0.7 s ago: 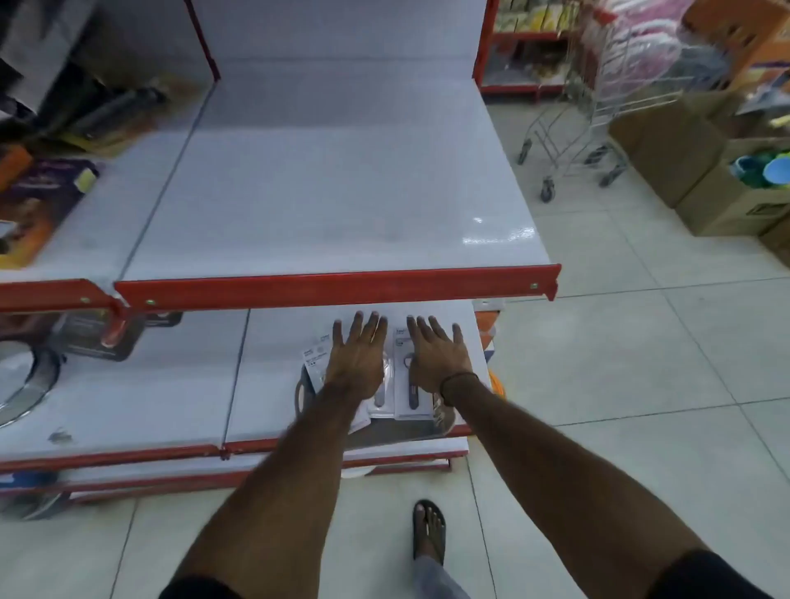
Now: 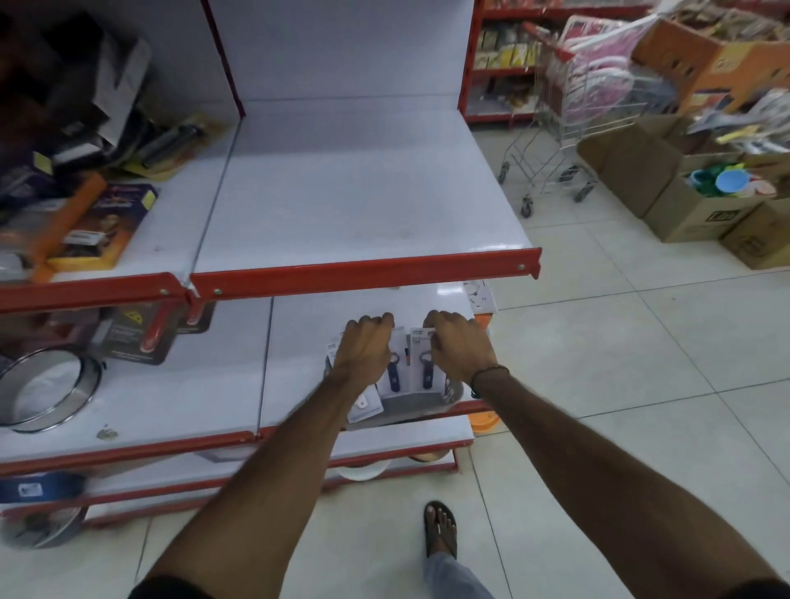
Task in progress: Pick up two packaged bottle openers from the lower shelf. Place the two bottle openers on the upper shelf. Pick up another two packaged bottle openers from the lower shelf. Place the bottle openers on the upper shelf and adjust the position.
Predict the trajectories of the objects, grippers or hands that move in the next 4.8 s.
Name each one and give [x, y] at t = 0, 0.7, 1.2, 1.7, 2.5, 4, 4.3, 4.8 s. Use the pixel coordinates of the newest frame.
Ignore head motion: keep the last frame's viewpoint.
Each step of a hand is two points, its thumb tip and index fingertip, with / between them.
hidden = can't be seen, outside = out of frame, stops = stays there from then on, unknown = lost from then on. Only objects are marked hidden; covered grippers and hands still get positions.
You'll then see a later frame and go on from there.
packaged dark bottle opener: [394, 367] [261, 209] [279, 230] [286, 231] stops
packaged dark bottle opener: [426, 361] [350, 204] [333, 220] [334, 229] stops
packaged white bottle opener: [360, 395] [360, 395] [360, 395] [360, 395] [360, 395] [372, 219] [388, 213] [390, 230]
packaged white bottle opener: hidden [371, 359] [371, 359] [371, 359] [371, 359] [455, 198] [451, 175] [448, 183]
left hand: [384, 344]/[389, 325] [233, 150]/[244, 138] [263, 183]/[277, 177] [273, 207]/[273, 187] [353, 374]/[336, 339] [352, 149]/[367, 130] [377, 168]/[386, 157] [381, 184]/[392, 182]
right hand: [436, 336]/[431, 323] [358, 134]/[346, 134] [335, 173]/[324, 173] [344, 186]/[338, 176] [370, 351]/[356, 319] [459, 129]/[442, 128] [445, 147]/[436, 147] [442, 180]/[432, 181]

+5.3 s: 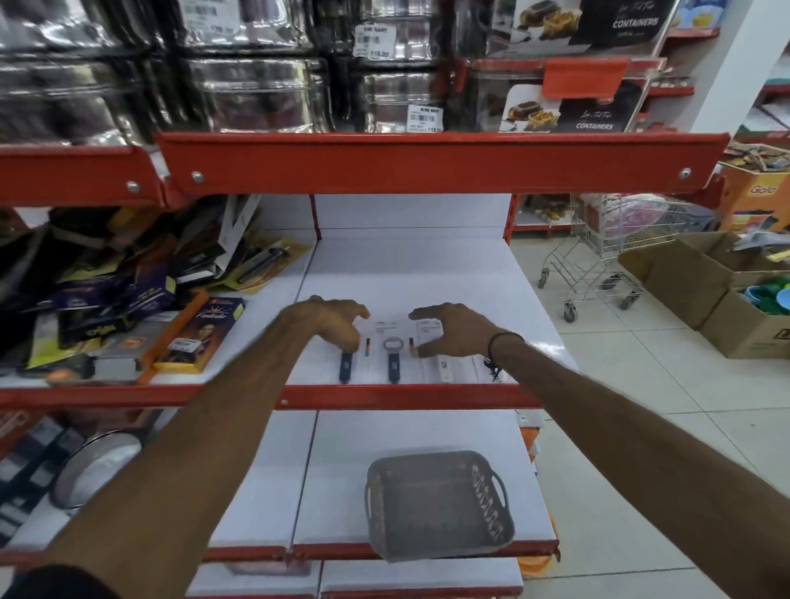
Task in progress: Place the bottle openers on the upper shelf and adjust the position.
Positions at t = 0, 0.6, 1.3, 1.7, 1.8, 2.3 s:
packaged white bottle opener: [485, 367] [485, 367] [485, 367] [485, 367] [485, 367] [509, 353]
left hand: [353, 347]/[363, 312] [337, 378]/[348, 336] [389, 378]/[390, 341] [389, 380]/[389, 342] [392, 375]/[390, 340] [436, 376]/[430, 343]
right hand: [415, 352]/[413, 316] [392, 381]/[387, 345] [442, 379]/[431, 337] [435, 381]/[423, 335] [439, 379]/[425, 322] [501, 380]/[487, 335]

